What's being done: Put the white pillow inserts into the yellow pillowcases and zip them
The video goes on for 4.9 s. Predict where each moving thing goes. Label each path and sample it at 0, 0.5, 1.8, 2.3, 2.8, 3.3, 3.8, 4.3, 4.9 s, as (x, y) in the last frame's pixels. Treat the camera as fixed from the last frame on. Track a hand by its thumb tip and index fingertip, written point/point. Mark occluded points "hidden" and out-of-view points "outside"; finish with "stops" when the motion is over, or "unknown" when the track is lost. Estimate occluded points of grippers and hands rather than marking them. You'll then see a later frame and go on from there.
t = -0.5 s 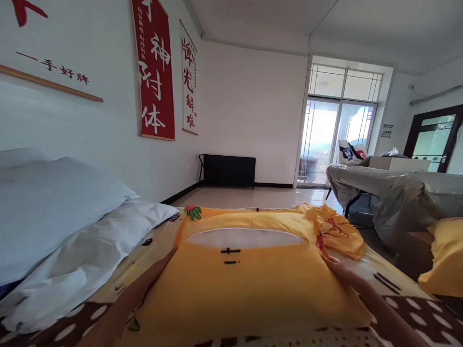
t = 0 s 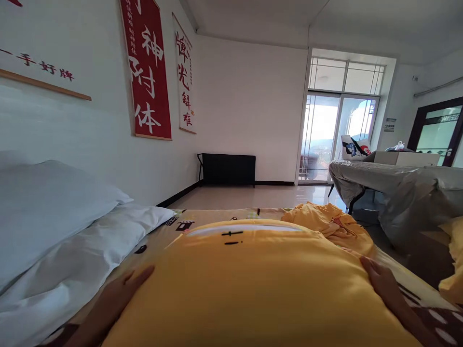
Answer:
yellow pillowcase with white pillow inside: (253, 284) (253, 289) (250, 257) (254, 301) (247, 288) (241, 286) (264, 275) (271, 275) (256, 298)
right hand: (350, 262)/(346, 270) (317, 277)/(306, 259) (319, 206)/(332, 218) (292, 258)/(295, 274) (308, 250)/(320, 254) (303, 256)/(301, 254) (337, 247)/(322, 239) (334, 252)/(324, 248) (324, 249)/(318, 244)

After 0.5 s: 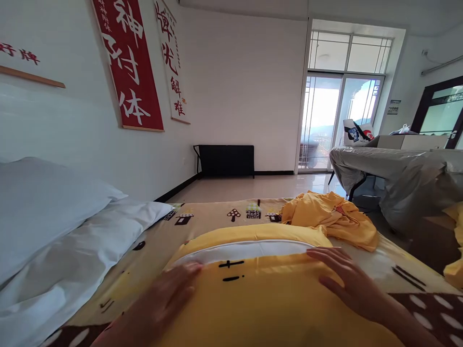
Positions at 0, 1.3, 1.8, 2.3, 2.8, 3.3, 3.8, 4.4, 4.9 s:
yellow pillowcase with white pillow inside: (253, 289) (249, 262) (255, 297) (247, 291) (241, 286) (265, 274) (273, 272) (258, 294) (259, 297)
left hand: (187, 290)/(198, 271) (176, 193)/(149, 225) (208, 259)/(197, 283) (173, 225)/(170, 236) (317, 295)/(315, 263) unknown
right hand: (323, 273)/(310, 255) (327, 200)/(340, 212) (295, 252)/(297, 267) (313, 245)/(326, 249) (306, 250)/(304, 247) (344, 241)/(327, 232) (339, 244)/(328, 240) (328, 241)/(321, 236) (332, 247)/(320, 241)

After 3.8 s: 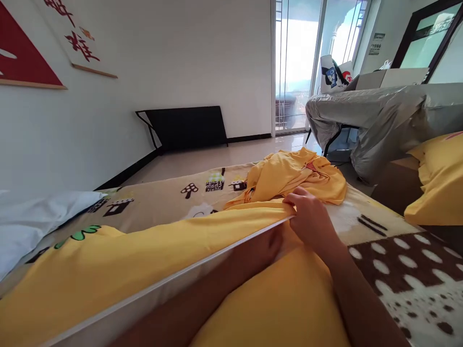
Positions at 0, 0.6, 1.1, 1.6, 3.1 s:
yellow pillowcase with white pillow inside: (195, 275) (176, 307) (170, 318) (166, 319) (152, 322)
left hand: (280, 228)/(286, 214) (265, 212)/(267, 212) unknown
right hand: (296, 214)/(283, 211) (283, 212)/(275, 206) (287, 219)/(274, 212) (294, 216)/(277, 204) (287, 219)/(271, 204)

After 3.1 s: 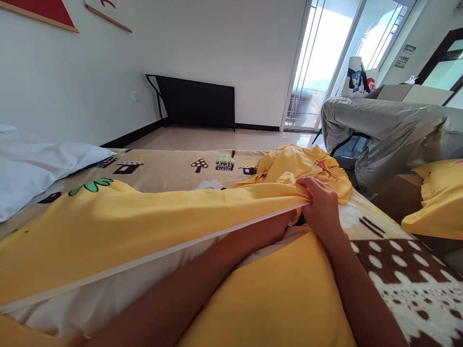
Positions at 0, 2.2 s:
yellow pillowcase with white pillow inside: (184, 265) (182, 239)
left hand: (300, 219)/(308, 209) (288, 207)/(290, 193)

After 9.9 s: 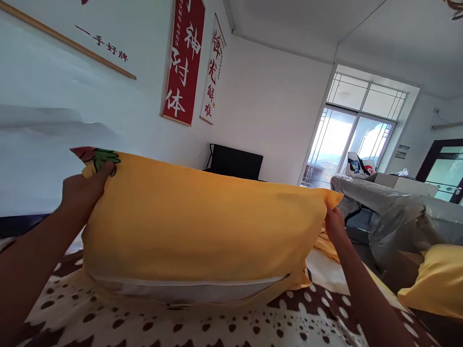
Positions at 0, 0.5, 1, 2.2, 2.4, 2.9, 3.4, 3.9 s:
yellow pillowcase with white pillow inside: (203, 236) (189, 239) (225, 237) (233, 222) (234, 222) (251, 221) (222, 232) (229, 230)
right hand: (324, 202)/(320, 203) (303, 234)/(299, 238) (305, 237)/(301, 240) (304, 243)/(301, 254) (303, 246)/(299, 254) (306, 235)/(305, 227) (299, 244)/(294, 247) (299, 243)/(297, 252)

